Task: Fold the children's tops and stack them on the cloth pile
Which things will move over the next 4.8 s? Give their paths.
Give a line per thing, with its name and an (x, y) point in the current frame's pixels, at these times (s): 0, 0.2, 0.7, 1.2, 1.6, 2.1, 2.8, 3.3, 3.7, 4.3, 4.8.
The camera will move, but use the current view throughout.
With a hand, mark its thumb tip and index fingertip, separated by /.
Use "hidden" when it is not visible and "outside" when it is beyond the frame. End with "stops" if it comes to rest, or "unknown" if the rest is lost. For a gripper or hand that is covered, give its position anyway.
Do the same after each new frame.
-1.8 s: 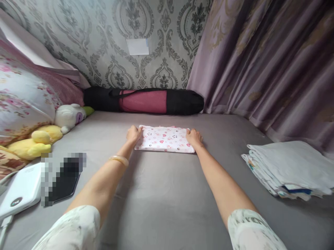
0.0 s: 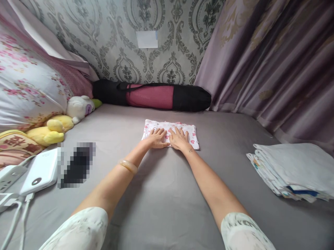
left hand: (169, 142)/(167, 132) (167, 134)/(166, 133) (167, 129)/(167, 123) (167, 130)/(167, 125) (167, 131)/(167, 126) (168, 132)/(167, 127) (164, 129)/(159, 124) (159, 127)/(153, 122) (155, 126)/(149, 123) (155, 126)/(151, 122) (157, 128)/(155, 125)
right hand: (170, 135)/(170, 130) (170, 132)/(170, 129) (170, 130)/(170, 123) (169, 131)/(169, 125) (169, 132)/(168, 126) (171, 132)/(171, 126) (176, 131)/(179, 124) (181, 130)/(185, 125) (185, 129)/(189, 125) (185, 128)/(187, 124) (180, 130)/(182, 124)

